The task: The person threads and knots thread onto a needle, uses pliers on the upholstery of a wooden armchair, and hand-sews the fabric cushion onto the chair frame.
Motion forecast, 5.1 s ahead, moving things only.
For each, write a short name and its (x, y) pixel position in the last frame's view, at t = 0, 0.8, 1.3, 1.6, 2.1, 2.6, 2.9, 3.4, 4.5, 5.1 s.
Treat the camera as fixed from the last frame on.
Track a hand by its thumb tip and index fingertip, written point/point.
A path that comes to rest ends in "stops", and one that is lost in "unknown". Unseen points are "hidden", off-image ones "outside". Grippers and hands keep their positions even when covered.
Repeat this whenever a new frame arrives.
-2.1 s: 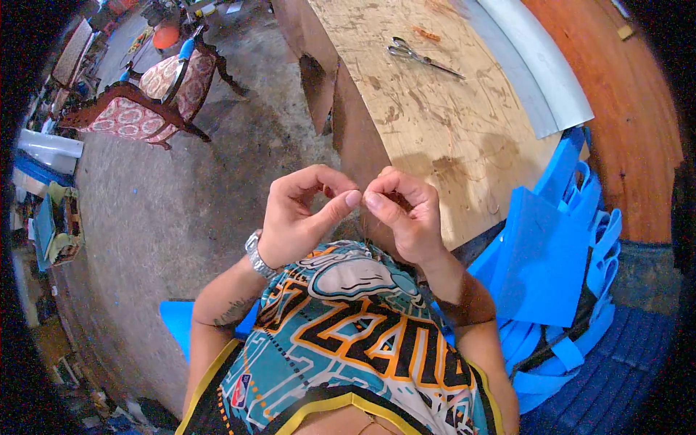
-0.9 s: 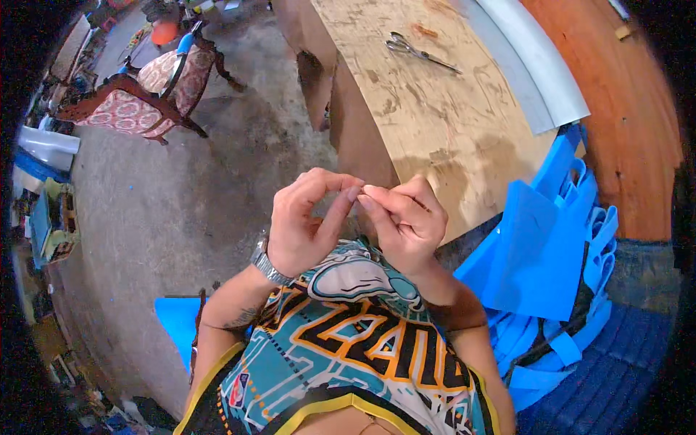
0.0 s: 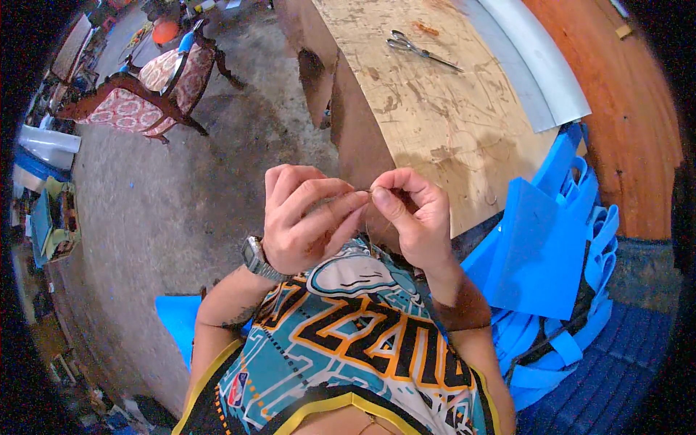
needle with orange thread: (370, 192) (369, 192) (368, 191) (375, 198) (359, 192) (324, 194) hidden hidden hidden hidden
left hand: (352, 214)/(361, 199) (351, 199)/(342, 196) (338, 195)/(340, 181) (361, 216)/(342, 160) (351, 192)/(353, 187) (235, 152)/(246, 147) (142, 142)/(148, 141) (156, 202)/(156, 198) (324, 416)/(327, 412) (355, 361)/(359, 349)
right hand: (375, 192)/(374, 189) (385, 192)/(384, 188) (382, 198)/(382, 190) (380, 201)/(382, 194) (366, 205)/(365, 199) (329, 200)/(330, 198) (397, 214)/(402, 204) (491, 207)/(489, 210) (137, 180)/(147, 180) (117, 310)/(124, 313)

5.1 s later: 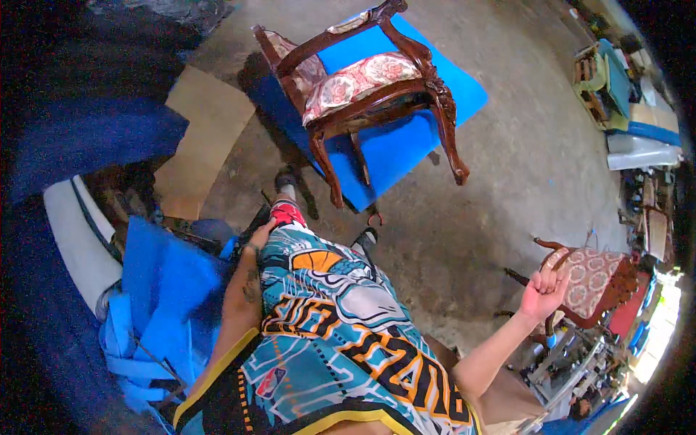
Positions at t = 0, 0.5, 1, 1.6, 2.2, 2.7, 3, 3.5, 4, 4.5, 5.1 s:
needle with orange thread: hidden hidden hidden hidden (399, 213) hidden hidden hidden (414, 196) (402, 109) (398, 92)
left hand: (271, 223)/(275, 229) (243, 161)/(247, 172) (236, 134)/(235, 130) (380, 93)/(389, 88) (388, 92)/(398, 86) (384, 106)/(398, 98) unknown
right hand: (569, 276)/(561, 283) (392, 265)/(387, 265) (325, 232)/(316, 235) (379, 276)/(381, 273) (394, 215)/(393, 214) (343, 214)/(344, 214) (340, 202)/(349, 203) (365, 258)/(361, 256) (408, 196)/(408, 193) (398, 113)/(400, 112) (397, 102)/(403, 98)

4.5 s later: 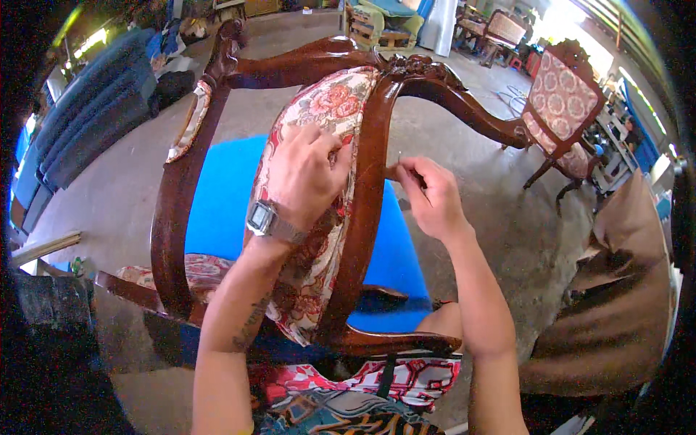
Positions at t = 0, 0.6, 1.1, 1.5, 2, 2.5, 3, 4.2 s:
needle with orange thread: (399, 160) (361, 153) (362, 155) (362, 155) (365, 159) (365, 153) (368, 154) (375, 163)
left hand: (348, 148)/(333, 149) (352, 151)/(341, 153) (349, 149)/(340, 152) (353, 154)/(344, 153) (350, 150)/(343, 154) (356, 159)/(351, 156) (360, 163)/(357, 157) (362, 173)/(362, 162)
right hand: (401, 170)/(400, 167) (378, 162)/(374, 153) (376, 165)/(375, 160) (375, 166)/(376, 153) (376, 166)/(376, 155) (371, 159)/(378, 156) (373, 166)/(381, 163) (383, 171)/(390, 164)

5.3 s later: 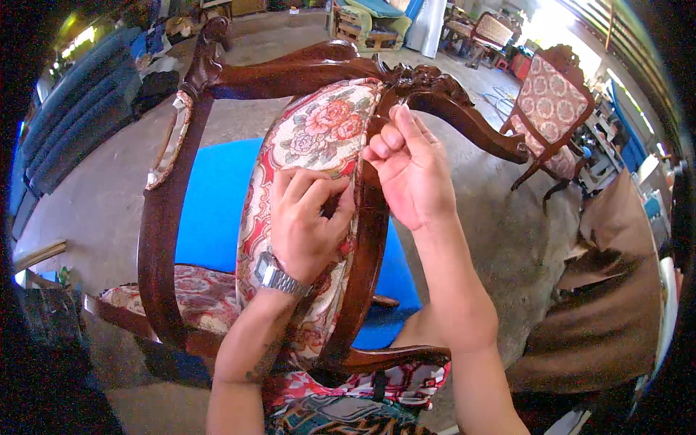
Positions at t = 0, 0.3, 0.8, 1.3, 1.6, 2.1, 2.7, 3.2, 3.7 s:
needle with orange thread: (398, 105) (501, 210) (392, 173) hidden hidden hidden (475, 197) (533, 179) (619, 126)
left hand: (345, 190)/(342, 184) (347, 190)/(344, 183) (355, 185)/(346, 157) (384, 189)/(382, 146) (398, 164)/(391, 138) (425, 148)/(416, 144) (428, 125)/(425, 108) unknown
right hand: (403, 111)/(393, 115) (543, 175)/(523, 197) (602, 336)/(598, 342) (602, 328)/(605, 336) (604, 392)/(608, 396) unknown

